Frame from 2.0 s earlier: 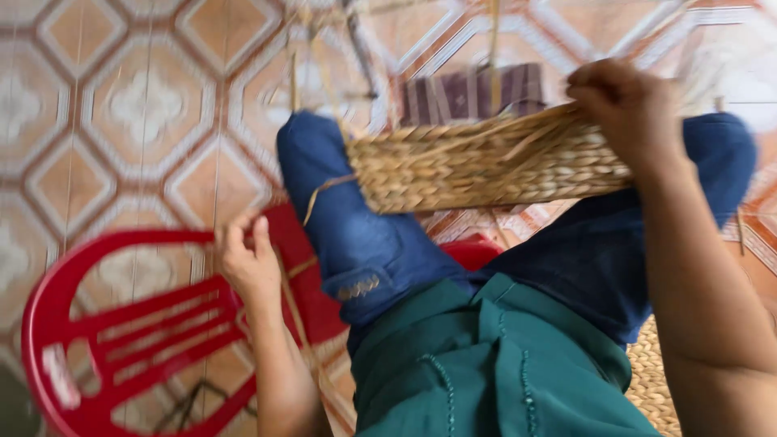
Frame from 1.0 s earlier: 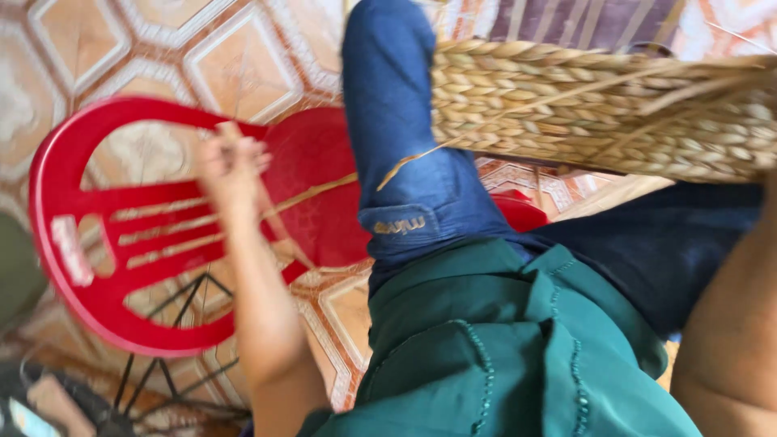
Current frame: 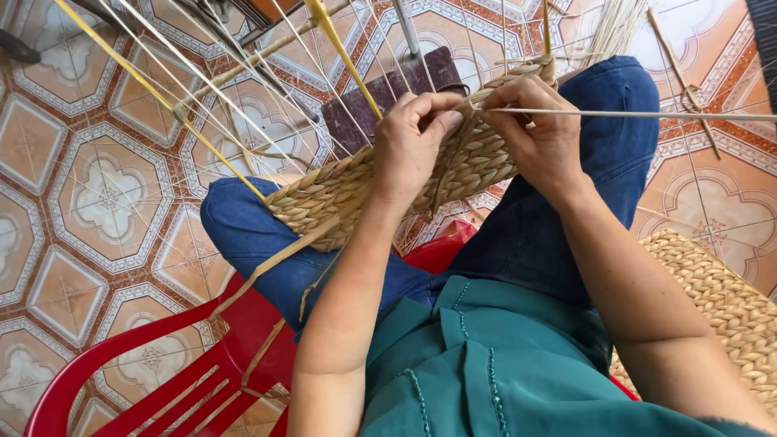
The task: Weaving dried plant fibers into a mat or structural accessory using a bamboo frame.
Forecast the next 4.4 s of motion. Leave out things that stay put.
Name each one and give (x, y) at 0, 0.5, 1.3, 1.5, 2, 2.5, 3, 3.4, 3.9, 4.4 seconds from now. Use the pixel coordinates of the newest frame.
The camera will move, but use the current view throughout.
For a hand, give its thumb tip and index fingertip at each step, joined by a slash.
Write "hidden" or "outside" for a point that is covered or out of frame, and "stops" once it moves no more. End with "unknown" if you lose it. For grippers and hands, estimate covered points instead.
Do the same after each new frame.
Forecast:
straight dried fiber strand: (310, 239) (289, 222) (349, 215) (325, 259) (337, 279) (333, 279) (297, 234) (271, 112) (246, 104) (299, 191)
left hand: (456, 113)/(455, 99) (461, 114)/(447, 108) (416, 126)/(402, 112) (443, 132)/(431, 118) (450, 135)/(452, 123) (422, 145)/(412, 123) (407, 144)/(404, 126) (409, 123)/(404, 110) (425, 128)/(417, 104) (409, 163)/(383, 142)
right hand: (484, 110)/(492, 106) (465, 102)/(476, 93) (434, 111)/(435, 102) (441, 98)/(444, 92) (438, 108)/(443, 103) (436, 101)/(442, 93) (428, 134)/(418, 110) (422, 109)/(428, 98) (426, 116)/(416, 109) (421, 116)/(424, 106)

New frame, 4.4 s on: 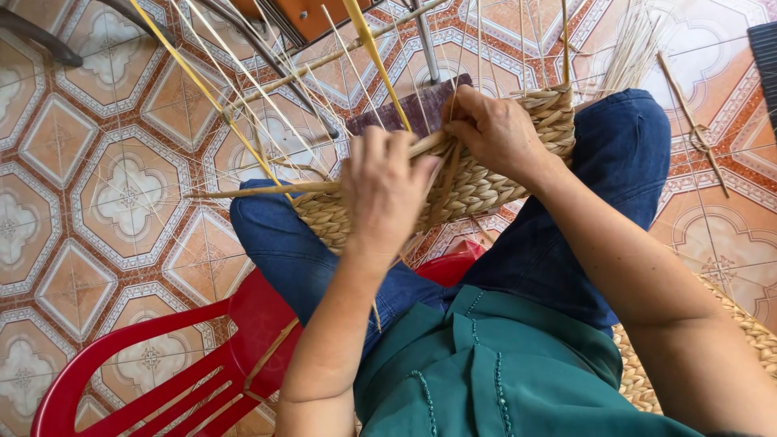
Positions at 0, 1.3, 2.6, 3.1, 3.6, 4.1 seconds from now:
woven fiber mat on bamboo frame: (439, 170) (432, 178) (437, 175) (437, 176) (426, 187) (440, 168)
straight dried fiber strand: (328, 187) (304, 184) (317, 206) (347, 235) (348, 237) (392, 213)
left hand: (435, 167)/(413, 146) (434, 127)/(430, 114) (429, 154)/(408, 148) (344, 203)/(350, 199) (200, 284)/(179, 271) (308, 314)/(288, 297)
right hand: (450, 124)/(454, 114) (446, 125)/(445, 115) (435, 130)/(438, 124) (436, 128)/(440, 122) (442, 126)/(451, 123) (524, 120)/(513, 127)

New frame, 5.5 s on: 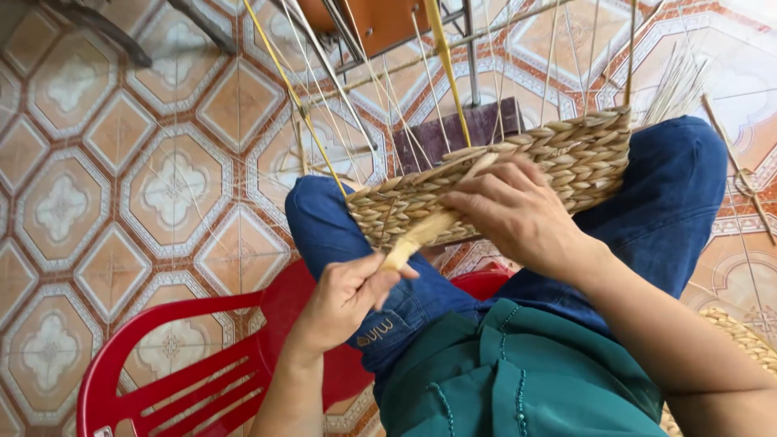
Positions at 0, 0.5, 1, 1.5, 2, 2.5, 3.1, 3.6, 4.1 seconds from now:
straight dried fiber strand: (431, 216) (431, 216) (431, 216) (431, 216) hidden hidden hidden (349, 148) hidden
curved dried fiber strand: (410, 243) (459, 264) (450, 261) (392, 237) (345, 230) (346, 224) (350, 232) (341, 235) (424, 51)
left hand: (393, 277)/(401, 264) (472, 285)/(454, 271) (453, 280)/(442, 271) (400, 246)/(409, 213) (491, 164)/(490, 150) (484, 163)/(482, 143) (477, 204)/(471, 145) (470, 153)/(451, 149) (469, 165)/(459, 158)
right hand: (472, 218)/(447, 196) (498, 277)/(505, 271) (482, 269)/(478, 259) (473, 239)/(474, 233) (502, 150)/(503, 132) (507, 168)/(515, 162) (487, 124)/(494, 118) (469, 157)/(474, 145) (477, 134)/(484, 124)

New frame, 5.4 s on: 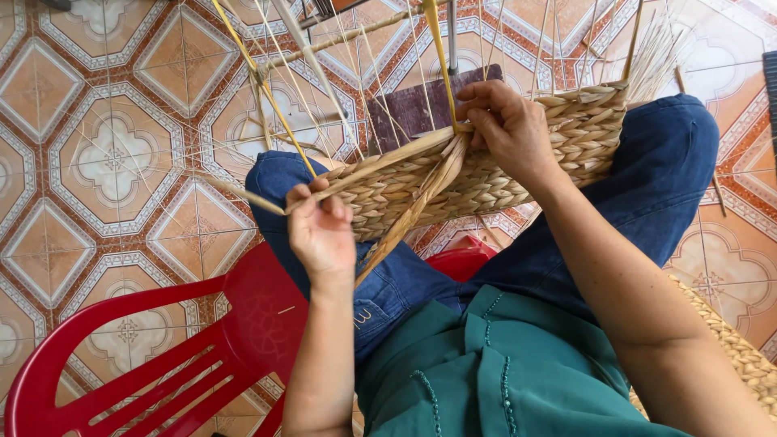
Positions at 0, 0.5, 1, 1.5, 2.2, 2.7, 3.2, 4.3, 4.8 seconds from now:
woven fiber mat on bamboo frame: (476, 164) (480, 163) (486, 158) (482, 164) (493, 156) stops
straight dried fiber strand: (325, 191) (325, 178) (316, 179) (327, 227) (347, 290) (424, 184) (279, 242) (302, 133) (298, 184)
curved dried fiber strand: (407, 218) (451, 156) (325, 146) (337, 137) (305, 238) (314, 211) (404, 156) (379, 247) (412, 167)
left hand: (305, 197)/(305, 190) (434, 160)/(428, 139) (462, 171)/(439, 153) (423, 127)/(433, 131) (448, 218)/(449, 185) (416, 152)/(412, 142) (402, 176)/(410, 140) (442, 164)/(437, 152) (408, 163)/(385, 148)
right hand: (473, 109)/(463, 95) (478, 109)/(471, 93) (444, 135)/(447, 123) (458, 127)/(454, 114) (447, 127)/(444, 117) (447, 129)/(448, 118) (441, 138)/(440, 119) (427, 127)/(431, 126) (422, 128)/(429, 120)

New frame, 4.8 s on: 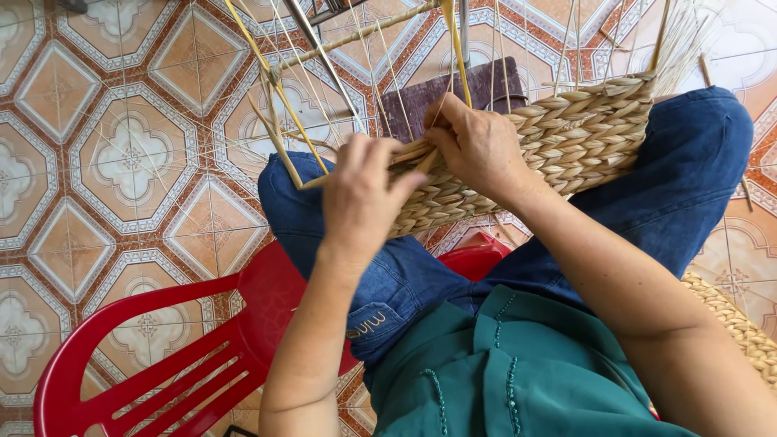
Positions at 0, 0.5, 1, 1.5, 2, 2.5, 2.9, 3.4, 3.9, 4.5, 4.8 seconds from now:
straight dried fiber strand: (303, 186) (306, 197) (304, 157) (303, 169) (306, 168) (313, 194) (310, 185) (320, 210) (322, 196) (355, 208) (311, 188)
curved dried fiber strand: (419, 168) (364, 165) (303, 163) (267, 123) (375, 200) (384, 249) (296, 201) (289, 196) (296, 226) (288, 204) (288, 200)
left hand: (415, 164)/(391, 149) (409, 171)/(391, 140) (287, 181)/(268, 159) (399, 122)/(406, 113) (414, 135)/(403, 109) (438, 193)/(443, 180) (358, 177)/(356, 169) (404, 143)/(396, 140) (376, 168)/(374, 165) (381, 206)/(341, 172) (376, 184)/(378, 149)
right hand: (429, 128)/(437, 120) (420, 158)/(410, 131) (408, 137)/(418, 130) (421, 129)/(421, 117) (425, 119)/(424, 111) (417, 124)/(411, 121) (413, 133)/(411, 129) (426, 139)/(413, 125) (410, 144)/(415, 131) (411, 132)/(416, 118) (408, 158)/(403, 133)

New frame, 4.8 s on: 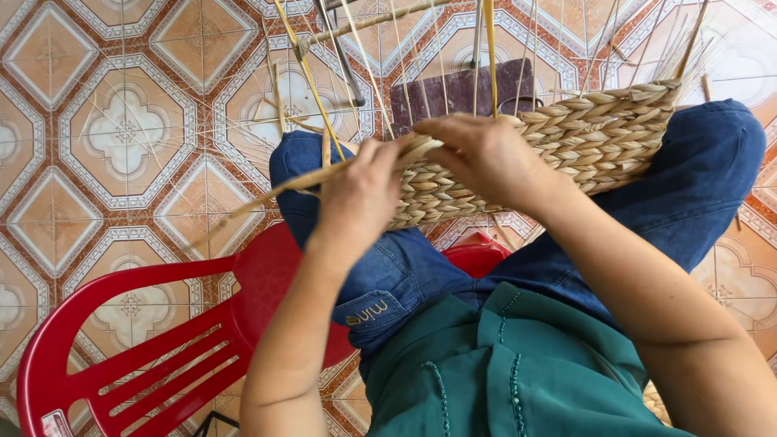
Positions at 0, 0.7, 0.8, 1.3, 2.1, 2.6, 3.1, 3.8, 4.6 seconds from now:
woven fiber mat on bamboo frame: (520, 155) (514, 155) (514, 156) (515, 157) (511, 156) (507, 158) (503, 157) (511, 152) (501, 159)
straight dried fiber strand: (328, 170) (301, 154) (270, 122) (307, 74) (298, 178) (278, 182) (252, 157) (313, 221) (274, 207)
curved dried fiber strand: (303, 181) (355, 158) (323, 151) (311, 235) (359, 212) (297, 197) (289, 106) (296, 178) hidden
left hand: (392, 172)/(397, 137) (283, 178)/(271, 170) (322, 188)/(301, 170) (408, 180)/(397, 175) (367, 147)/(358, 148) (390, 159)/(374, 144) (382, 174)/(362, 161) (385, 167)/(397, 154) (362, 171)/(362, 150)
right hand: (430, 147)/(427, 122) (414, 137)/(421, 125) (415, 133)/(422, 122) (424, 123)/(426, 113) (410, 129)/(412, 124) (410, 127)/(413, 118) (392, 134)/(399, 125) (392, 125)/(399, 125) (390, 130)/(390, 124)

